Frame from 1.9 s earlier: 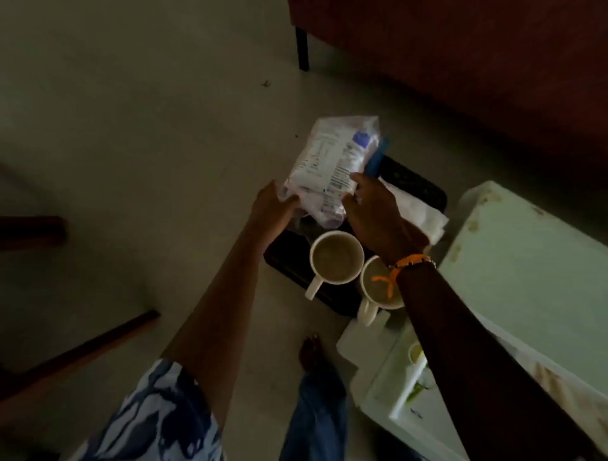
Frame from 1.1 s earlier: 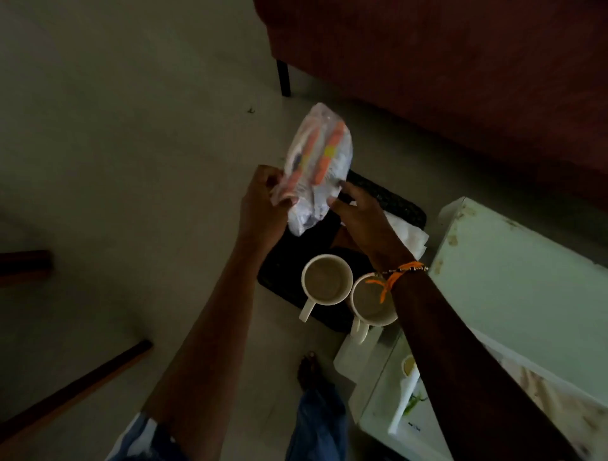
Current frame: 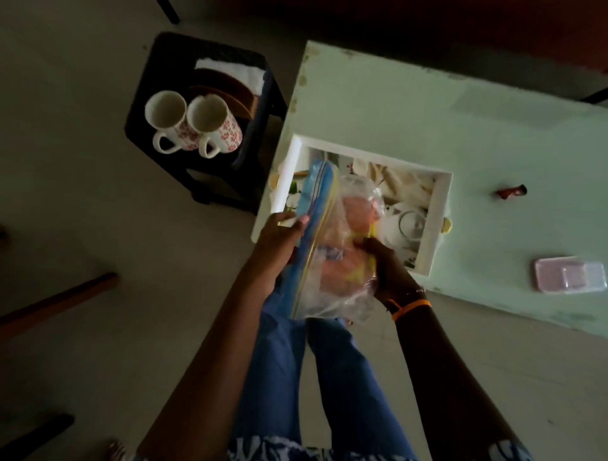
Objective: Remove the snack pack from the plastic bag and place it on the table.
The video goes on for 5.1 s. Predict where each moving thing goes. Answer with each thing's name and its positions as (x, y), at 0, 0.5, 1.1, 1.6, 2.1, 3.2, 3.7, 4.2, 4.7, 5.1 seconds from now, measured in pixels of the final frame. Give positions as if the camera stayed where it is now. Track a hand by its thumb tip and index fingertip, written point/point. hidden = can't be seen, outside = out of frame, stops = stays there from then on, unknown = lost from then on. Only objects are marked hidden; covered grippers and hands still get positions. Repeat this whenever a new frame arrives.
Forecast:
clear zip bag with blue seal: (331, 242) (327, 233) (340, 245) (347, 246) (368, 258) (384, 247) (381, 239) (378, 230) (392, 251) (399, 246)
orange Kurkure snack pack: hidden hidden hidden (329, 227) (432, 223) (451, 250) stops
orange Kurkure snack pack: hidden hidden hidden hidden hidden hidden hidden (339, 252) (453, 237) (523, 204)
left hand: (302, 217)/(303, 218) (307, 240)/(307, 217) (289, 244)/(293, 214) (298, 255)/(292, 226) (361, 235)/(368, 208) (366, 244)/(367, 208) unknown
right hand: (351, 240)/(342, 233) (341, 237)/(340, 244) (394, 235)/(398, 212) (291, 236)/(312, 223) (448, 236)/(450, 215) (441, 285)/(442, 280) unknown

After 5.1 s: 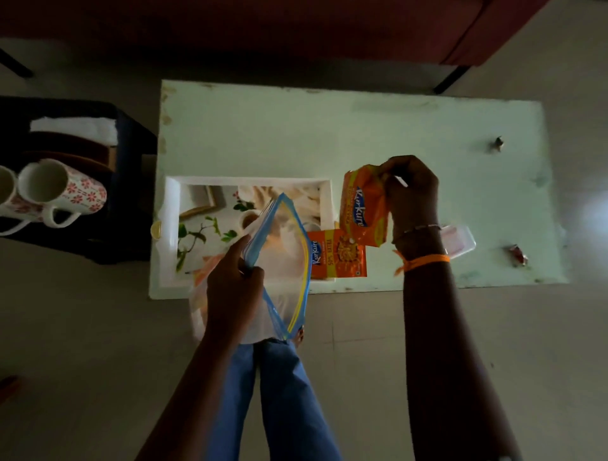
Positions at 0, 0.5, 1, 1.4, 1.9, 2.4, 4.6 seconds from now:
clear zip bag with blue seal: (271, 274) (272, 271) (257, 273) (238, 282) (183, 321) (194, 304) (159, 329)
orange Kurkure snack pack: (366, 205) (324, 209) (314, 214) stops
orange Kurkure snack pack: hidden hidden hidden (208, 285) (160, 326) (252, 286) (270, 267)
left hand: (256, 263)/(252, 230) (241, 272)/(237, 238) (222, 276)/(215, 241) (177, 310)/(166, 272) (117, 358)/(108, 330) (169, 318)/(159, 291) (105, 331)/(107, 319)
right hand: (384, 183)/(378, 172) (350, 189)/(342, 183) (323, 206)/(311, 199) (196, 299)/(215, 279) (159, 331)/(173, 302) (272, 279)/(270, 254) (151, 318)/(159, 300)

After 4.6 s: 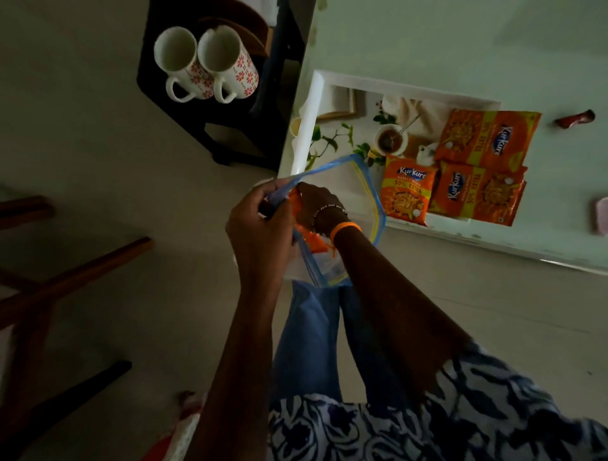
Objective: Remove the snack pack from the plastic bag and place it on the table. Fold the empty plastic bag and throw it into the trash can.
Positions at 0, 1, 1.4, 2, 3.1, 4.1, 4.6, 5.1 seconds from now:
clear zip bag with blue seal: (333, 204) (367, 191) (369, 181) (368, 178) (357, 200) (380, 182) (443, 183) (491, 260)
orange Kurkure snack pack: (306, 223) (464, 78) (448, 89) (425, 103) stops
left hand: (288, 192)/(291, 181) (312, 167)/(312, 159) (316, 161)/(320, 152) (322, 153)/(319, 136) (319, 190)/(329, 190) (381, 152)/(354, 92) (432, 197)/(414, 190) (459, 200)/(483, 200)
right hand: (291, 206)/(296, 193) (480, 88)/(482, 72) unknown

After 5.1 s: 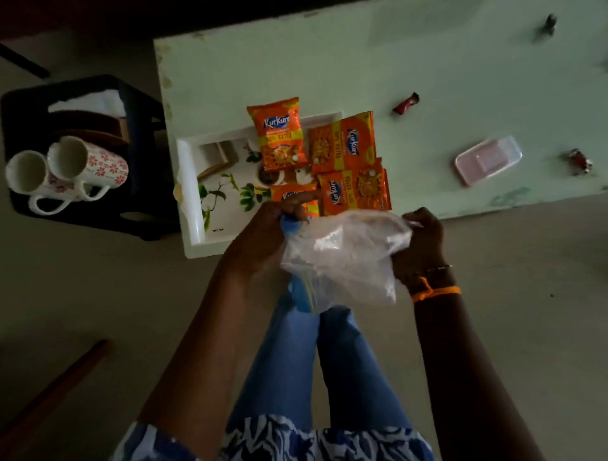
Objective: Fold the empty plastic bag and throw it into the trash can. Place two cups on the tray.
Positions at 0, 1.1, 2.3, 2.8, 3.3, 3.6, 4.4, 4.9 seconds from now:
clear zip bag with blue seal: (344, 259) (434, 163) outside outside outside outside hidden hidden
left hand: (303, 216)/(320, 209) (405, 167)/(419, 153) outside outside outside outside (346, 255)/(349, 243) (140, 231)/(138, 216)
right hand: (396, 209)/(381, 218) (453, 177)/(453, 151) outside outside outside outside (371, 213)/(371, 216) (148, 205)/(136, 211)

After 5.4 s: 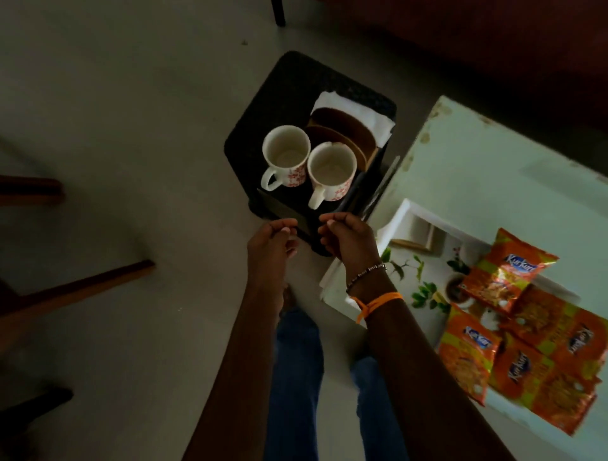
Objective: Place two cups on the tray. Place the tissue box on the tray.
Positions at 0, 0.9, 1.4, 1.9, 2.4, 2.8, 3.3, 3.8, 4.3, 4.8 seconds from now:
white mug with red flowers: (286, 154) (294, 159) (369, 259) (398, 298) (395, 300) stops
white mug with red flowers: (332, 170) (342, 175) (423, 286) (444, 322) (437, 323) (442, 329) stops
brown wooden tissue holder: (344, 133) (344, 133) (344, 133) (344, 133) (344, 133) (344, 133) (344, 133) (333, 144) (410, 237) (412, 271)
left hand: (286, 229)/(296, 223) (273, 184)/(282, 187) (344, 291)/(349, 294) (376, 321)/(377, 329) (375, 325)/(378, 328) (358, 310)/(353, 292) (316, 191)/(316, 181) (304, 168)/(306, 156) (357, 232)/(363, 214) (396, 271)/(402, 262)
right hand: (329, 224)/(318, 221) (321, 199)/(321, 211) (394, 315)/(392, 328) (422, 347)/(427, 355) (417, 350)/(415, 350) (429, 339)/(437, 340) (362, 176)/(368, 162) (352, 151)/(359, 122) (435, 258)/(452, 234) (439, 291)/(446, 267)

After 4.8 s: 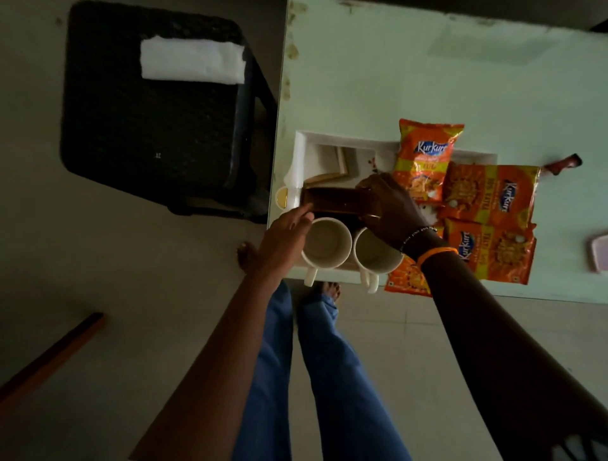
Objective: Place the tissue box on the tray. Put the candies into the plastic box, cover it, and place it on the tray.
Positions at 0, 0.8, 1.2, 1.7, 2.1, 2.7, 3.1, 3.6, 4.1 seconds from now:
folded white tissues: (193, 61) (193, 61) (190, 58) (211, 68) (310, 149) (352, 200) (350, 201) (345, 199) (345, 199)
left hand: (308, 213)/(314, 200) (228, 177)/(242, 169) (162, 117)/(179, 108) (171, 102)/(179, 103) (268, 154)/(267, 142) (313, 204)/(313, 190) (309, 199)/(308, 185) (274, 249)/(268, 235) (291, 265)/(291, 251)
right hand: (362, 213)/(360, 185) (271, 140)/(268, 117) (218, 57)/(239, 72) (243, 72)/(249, 67) (342, 147)/(350, 129) (387, 200)/(392, 187) (386, 201)/(396, 185) (468, 254)/(471, 252) (448, 277)/(451, 281)

